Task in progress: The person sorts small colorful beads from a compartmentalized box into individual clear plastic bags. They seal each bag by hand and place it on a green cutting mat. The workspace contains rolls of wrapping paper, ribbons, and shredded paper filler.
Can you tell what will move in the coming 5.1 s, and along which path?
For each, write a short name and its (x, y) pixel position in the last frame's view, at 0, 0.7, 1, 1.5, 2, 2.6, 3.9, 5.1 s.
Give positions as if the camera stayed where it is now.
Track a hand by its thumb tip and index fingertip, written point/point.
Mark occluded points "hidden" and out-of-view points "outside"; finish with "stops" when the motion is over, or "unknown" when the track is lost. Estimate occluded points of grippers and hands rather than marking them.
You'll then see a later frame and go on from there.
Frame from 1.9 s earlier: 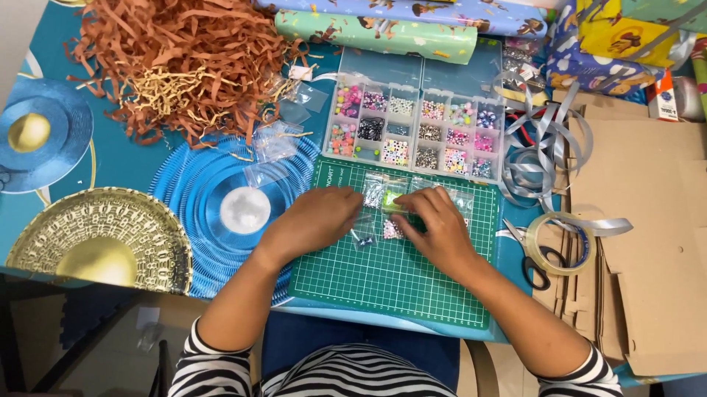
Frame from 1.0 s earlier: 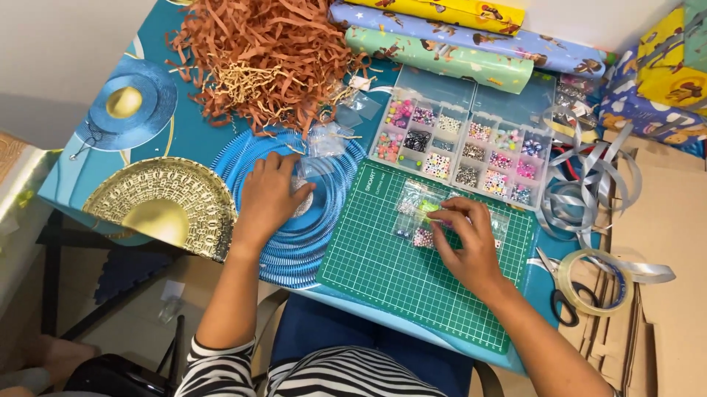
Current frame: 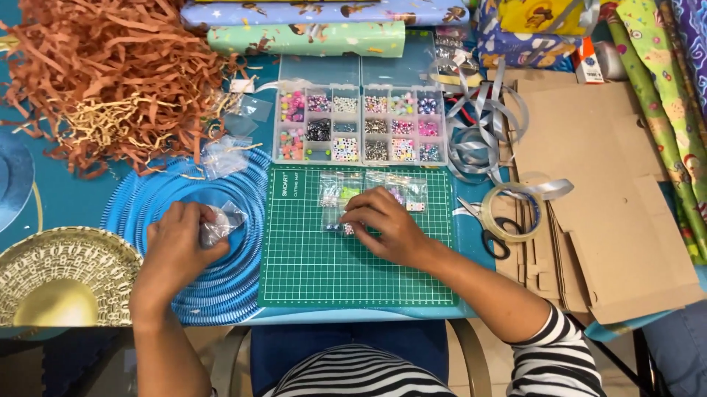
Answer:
small clear zip bag: (222, 222) (327, 253) (330, 233) (334, 215) (359, 197) (341, 205) (343, 206) (342, 193)
left hand: (230, 252)/(208, 226) (328, 264)/(337, 250) (338, 256)/(325, 208) (355, 231)/(350, 191) (367, 210)/(363, 182) (336, 189)/(344, 177) (357, 217)/(356, 191) (334, 200)/(352, 176)
right hand: (350, 220)/(344, 222) (323, 265)/(333, 247) (333, 251)/(334, 239) (347, 222)/(353, 205) (364, 205)/(370, 192) (349, 215)/(352, 194) (354, 216)/(358, 207) (394, 160)/(385, 153)

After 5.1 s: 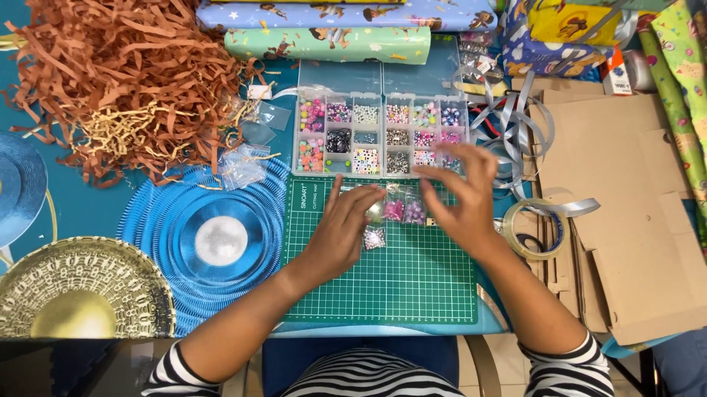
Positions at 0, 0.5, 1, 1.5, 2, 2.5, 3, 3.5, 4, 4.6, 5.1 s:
small clear zip bag: (372, 210) (367, 206) (365, 207) (366, 210) (366, 214) (358, 211) (357, 214) (356, 220) (388, 201) (380, 216) (376, 222)
left hand: (363, 216)/(384, 193) (372, 217)/(376, 191) (371, 217)/(374, 188) (379, 223)/(375, 189) (382, 224)/(377, 192) (374, 213)/(367, 186) (372, 214)/(365, 189) (373, 217)/(363, 193) (382, 221)/(378, 204) (368, 214)/(372, 210) (369, 217)/(369, 219)
right hand: (425, 175)/(417, 169) (397, 142)/(398, 135) (398, 145)/(399, 140) (402, 140)/(406, 133) (404, 132)/(396, 114) (389, 189)/(374, 184) (381, 204)/(381, 194) (369, 221)/(374, 194) (400, 202)/(403, 185) (390, 210)/(391, 210) (381, 219)/(381, 218)

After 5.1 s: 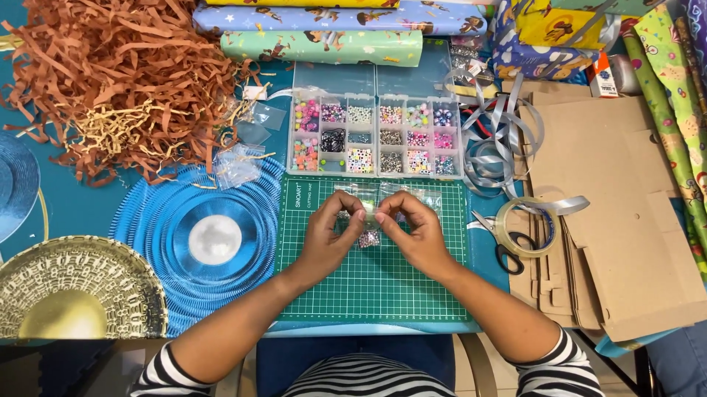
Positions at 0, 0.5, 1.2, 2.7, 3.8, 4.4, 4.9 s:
small clear zip bag: (370, 218) (370, 224) (370, 226) (392, 234) (392, 240) stops
left hand: (364, 213)/(363, 215) (367, 217)/(367, 217) (369, 215)/(369, 219) (345, 205)/(361, 206) (348, 200)/(362, 198) (351, 218)/(355, 206) (241, 193)/(240, 174)
right hand: (375, 215)/(376, 214) (371, 219)/(372, 218) (373, 216)/(371, 219) (389, 222)/(387, 215) (387, 226)/(389, 220) (385, 224)/(385, 209) (391, 222)/(388, 216)

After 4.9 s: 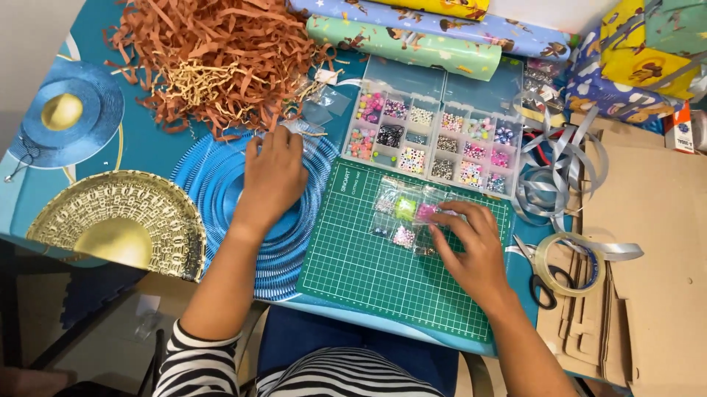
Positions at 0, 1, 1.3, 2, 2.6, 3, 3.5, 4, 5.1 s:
small clear zip bag: hidden (294, 137) (292, 136) (298, 137) (395, 220) (409, 210) (435, 207) (436, 207) (442, 210)
left hand: (292, 167)/(295, 149) (286, 147)/(280, 132) (277, 143)/(274, 141) (289, 137)/(285, 136) (392, 217)/(404, 182) (412, 235)/(422, 188) (380, 216)/(371, 205) (375, 188)/(369, 186) (365, 196)/(364, 191)
right hand: (431, 225)/(430, 218) (429, 228)/(427, 223) (425, 229)/(422, 227) (419, 235)/(418, 234) (412, 240)/(410, 211) (430, 221)/(423, 214) (445, 217)/(441, 212) stops

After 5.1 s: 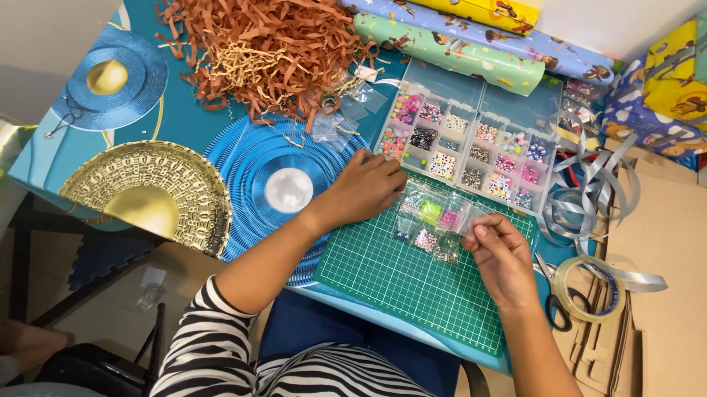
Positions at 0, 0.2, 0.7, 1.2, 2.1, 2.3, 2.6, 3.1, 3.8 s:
small clear zip bag: (473, 218) (472, 219) (459, 220) (431, 235) (435, 234) (435, 232) (438, 231) (442, 232) (433, 207)
left hand: (396, 195)/(395, 190) (390, 178)/(390, 178) (334, 104)/(337, 73) (447, 267)/(457, 225) (444, 254)/(449, 227) (442, 253)/(449, 222) (438, 251)/(449, 221) (449, 253)/(466, 218) (436, 214)/(449, 195)
right hand: (480, 229)/(476, 223) (481, 228)/(477, 223) (468, 233)/(465, 226) (441, 243)/(439, 230) (455, 243)/(451, 245) (459, 241)/(453, 236) (456, 243)/(443, 234) (454, 244)/(447, 240) (483, 215)/(481, 201)

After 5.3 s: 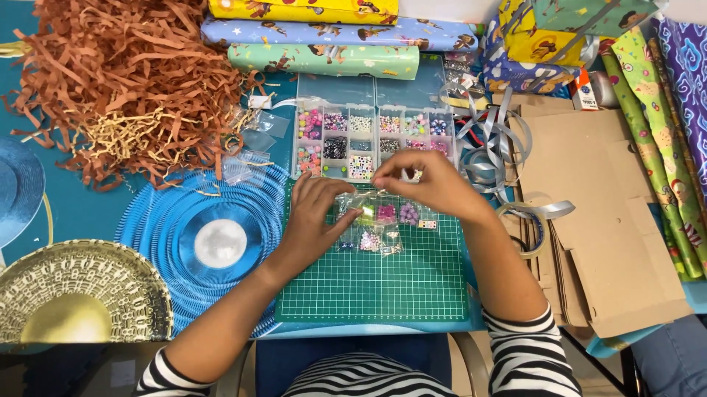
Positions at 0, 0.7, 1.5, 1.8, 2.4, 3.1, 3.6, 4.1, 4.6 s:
small clear zip bag: (351, 208) (348, 207) (347, 206) (349, 210) (378, 211) (373, 220) (371, 224) stops
left hand: (359, 210)/(355, 190) (358, 212)/(353, 188) (358, 212)/(353, 188) (361, 219)/(359, 187) (367, 224)/(378, 212) (365, 217)/(368, 216) (366, 223)/(367, 218) (370, 227)/(370, 226) (367, 227)/(368, 225)
right hand: (375, 183)/(370, 181) (393, 171)/(393, 167) (365, 197)/(363, 192) (367, 193)/(358, 190) (389, 205)/(384, 192) (380, 211)/(379, 209) (377, 219)/(375, 218) (373, 225)/(374, 224) (374, 222)/(375, 224)

